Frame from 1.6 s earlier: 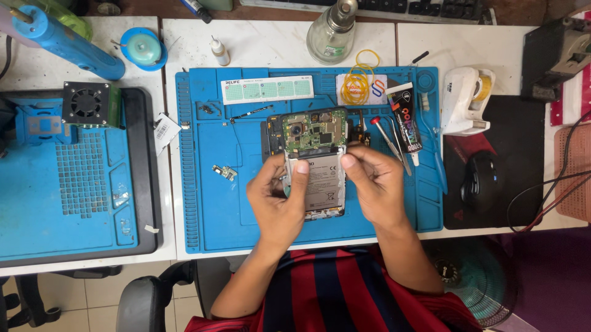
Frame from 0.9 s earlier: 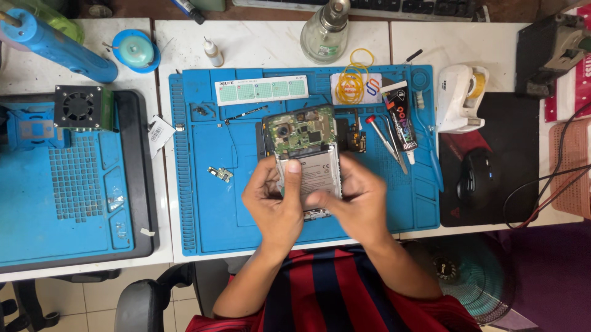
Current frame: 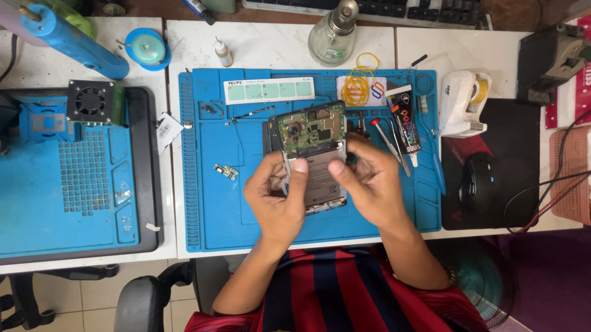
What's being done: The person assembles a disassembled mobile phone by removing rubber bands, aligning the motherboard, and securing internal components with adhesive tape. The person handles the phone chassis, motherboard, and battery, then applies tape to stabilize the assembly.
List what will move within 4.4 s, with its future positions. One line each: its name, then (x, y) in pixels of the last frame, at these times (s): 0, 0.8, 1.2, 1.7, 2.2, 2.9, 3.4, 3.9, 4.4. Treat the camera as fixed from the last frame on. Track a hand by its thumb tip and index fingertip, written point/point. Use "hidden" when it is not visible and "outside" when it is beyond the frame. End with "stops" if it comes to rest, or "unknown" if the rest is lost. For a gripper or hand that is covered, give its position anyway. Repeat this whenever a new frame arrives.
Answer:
opened phone with motherboard and battery: (312, 158) (320, 168) (320, 168) (322, 170) (319, 167) (321, 169) (322, 169) (327, 167) (333, 166)
left hand: (302, 162)/(302, 157) (313, 162)/(306, 157) (315, 165)/(306, 160) (315, 167)/(307, 160) (312, 161)/(307, 157) (315, 163)/(310, 164) (316, 161)/(312, 160) (320, 161)/(317, 155) (310, 162)/(315, 147)
right hand: (333, 164)/(326, 143) (326, 162)/(329, 145) (327, 167)/(331, 143) (330, 164)/(333, 150) (327, 162)/(328, 145) (327, 162)/(330, 151) (330, 160)/(331, 142) (334, 156)/(335, 138) (340, 159)/(342, 142)

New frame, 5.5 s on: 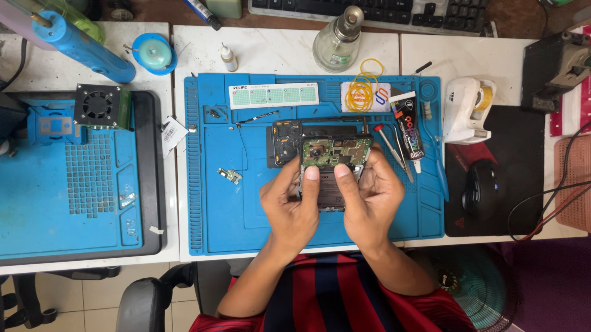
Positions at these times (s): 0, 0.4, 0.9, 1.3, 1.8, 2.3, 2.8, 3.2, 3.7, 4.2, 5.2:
opened phone with motherboard and battery: (333, 174) (332, 175) (329, 176) (328, 171) (326, 172) (315, 175) (320, 175) (320, 175) (320, 174) (315, 175) (315, 176)
left hand: (314, 169)/(311, 151) (311, 169)/(313, 155) (310, 169)/(313, 160) (310, 164)/(314, 157) (308, 166)/(310, 158) (324, 170)/(310, 167) (328, 172)/(315, 163) (330, 173)/(315, 163) (329, 173)/(313, 164) (326, 172)/(310, 161) (323, 171)/(312, 161)

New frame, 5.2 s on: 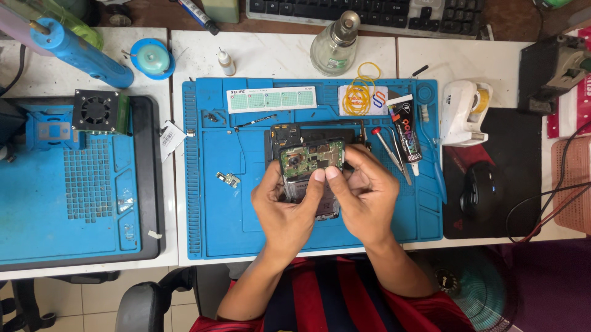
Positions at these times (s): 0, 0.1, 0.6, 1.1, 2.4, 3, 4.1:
opened phone with motherboard and battery: (312, 178) (313, 179) (322, 178) (327, 177) (310, 176) (335, 168) (412, 174)
left hand: (320, 173)/(309, 163) (320, 172)/(311, 161) (318, 172)/(313, 160) (311, 173)/(310, 155) (336, 184)/(307, 155) (357, 175)/(327, 140) (437, 186)/(413, 149)
right hand: (331, 170)/(333, 145) (333, 167)/(335, 145) (329, 167)/(337, 142) (336, 166)/(340, 141) (332, 193)/(338, 158) (497, 124)/(502, 122) (480, 141)/(472, 143)

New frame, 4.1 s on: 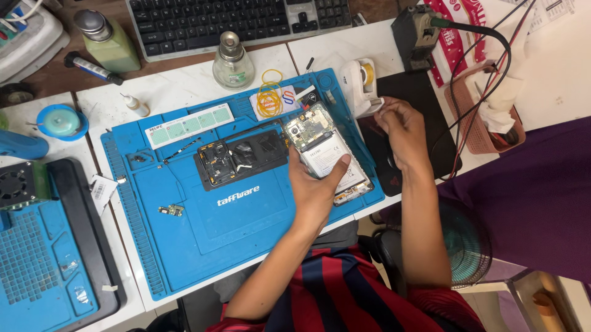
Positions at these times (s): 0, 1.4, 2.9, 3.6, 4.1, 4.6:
opened phone with motherboard and battery: (326, 155) (278, 165) (207, 186) (204, 188) (201, 189) (196, 190)
strip of clear tape: (376, 107) (379, 110) (245, 185) (242, 187) (239, 187) (237, 190)
left hand: (348, 157)/(320, 133) (301, 170)/(259, 143) (236, 183)/(195, 169) (230, 180)/(195, 170) (226, 180)/(193, 172) (221, 179)/(189, 173)
right hand: (385, 110)/(379, 114) (371, 118)/(373, 116) (246, 182)/(247, 184) (245, 184)/(250, 188) (245, 187)/(246, 190) (247, 193)/(243, 186)

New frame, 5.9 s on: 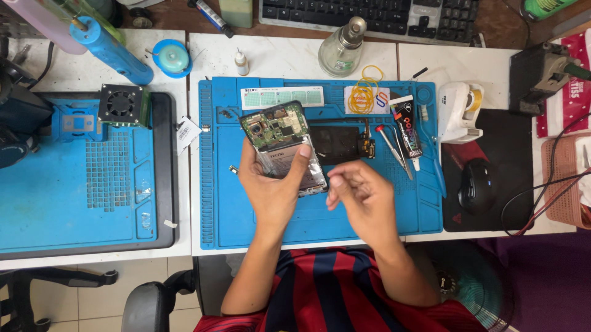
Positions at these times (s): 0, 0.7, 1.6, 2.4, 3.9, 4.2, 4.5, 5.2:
opened phone with motherboard and battery: (283, 151) (278, 151) (286, 150) (304, 161) (305, 160) (306, 155) (307, 155) (328, 148)
strip of clear tape: (314, 169) (307, 167) (315, 162) (329, 170) (329, 169) (333, 165) hidden hidden
left hand: (306, 146)/(282, 127) (298, 145)/(276, 126) (318, 160)/(286, 126) (326, 178)/(287, 131) (327, 188)/(275, 120) (323, 180)/(278, 117) (334, 171)/(278, 120) (362, 175)/(289, 114)
right hand: (332, 177)/(330, 173) (308, 190)/(313, 169) (314, 208)/(320, 175) (332, 184)/(343, 157) (322, 161)/(326, 152) (325, 155)/(324, 140) (387, 151)/(388, 131) (470, 124)/(471, 123)

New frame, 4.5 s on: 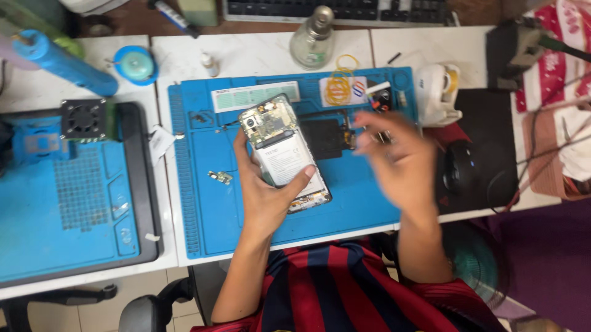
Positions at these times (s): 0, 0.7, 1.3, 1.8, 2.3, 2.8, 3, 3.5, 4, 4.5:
opened phone with motherboard and battery: (284, 154) (302, 146) (296, 142) (300, 144) (310, 145) (314, 150) (313, 151) (312, 154) (312, 145) (301, 143)
strip of clear tape: hidden (446, 105) (443, 117) (443, 122) (445, 119) (444, 121) (443, 120) (443, 123) (354, 181) (338, 175)
left hand: (312, 168)/(250, 121) (340, 171)/(258, 114) (331, 166)/(252, 113) (332, 166)/(256, 114) (342, 167)/(266, 112) (346, 171)/(273, 114) (345, 173)/(271, 115) (345, 173)/(269, 113) (346, 172)/(268, 103) (335, 167)/(256, 103)
right hand: (365, 142)/(364, 122) (451, 105)/(451, 103) (456, 115)/(447, 116) (452, 123)/(446, 123) (443, 118)/(445, 120) (443, 117)/(443, 119) (442, 117)/(441, 120) (440, 124)/(441, 124) (358, 182)/(359, 179) (343, 175)/(343, 169)

